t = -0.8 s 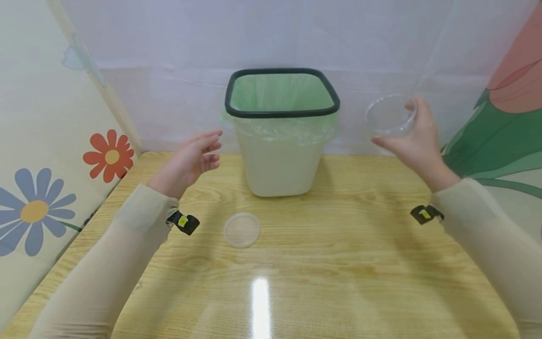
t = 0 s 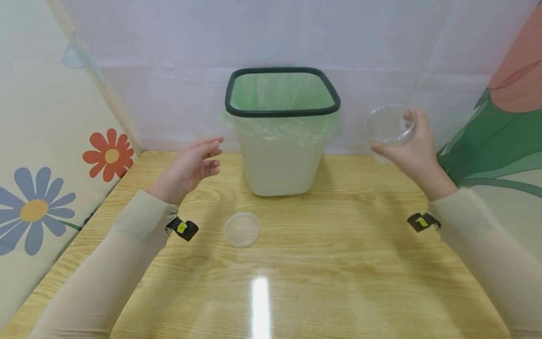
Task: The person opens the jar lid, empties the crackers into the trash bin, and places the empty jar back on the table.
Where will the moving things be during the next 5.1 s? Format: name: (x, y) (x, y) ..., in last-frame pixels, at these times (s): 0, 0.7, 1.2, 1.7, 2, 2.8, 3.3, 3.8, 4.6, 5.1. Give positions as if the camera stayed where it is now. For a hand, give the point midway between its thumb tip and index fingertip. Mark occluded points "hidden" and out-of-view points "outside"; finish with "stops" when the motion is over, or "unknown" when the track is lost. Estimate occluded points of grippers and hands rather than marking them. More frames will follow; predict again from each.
clear plastic jar: (389, 135) (385, 140) (385, 143) (385, 147) (383, 151) (379, 160) (378, 165) (377, 168) (374, 173) (373, 176)
right hand: (379, 127) (376, 133) (376, 137) (376, 140) (374, 144) (370, 154) (368, 158) (369, 162) (367, 167) (365, 170)

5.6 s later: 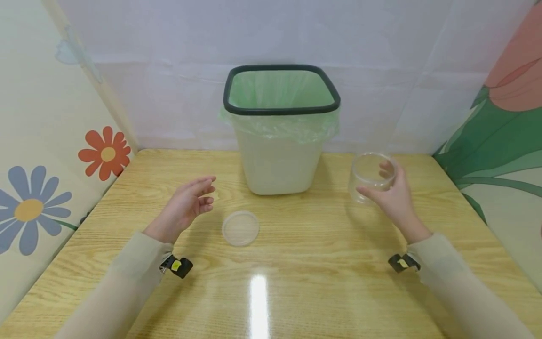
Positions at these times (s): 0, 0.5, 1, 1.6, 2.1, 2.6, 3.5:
clear plastic jar: (371, 179) (368, 183) (366, 187) (366, 191) (363, 194) (359, 201) (354, 209)
left hand: (205, 178) (204, 181) (203, 184) (202, 187) (202, 189) (203, 190) (200, 194)
right hand: (363, 173) (359, 178) (359, 182) (357, 186) (356, 189) (353, 195) (348, 202)

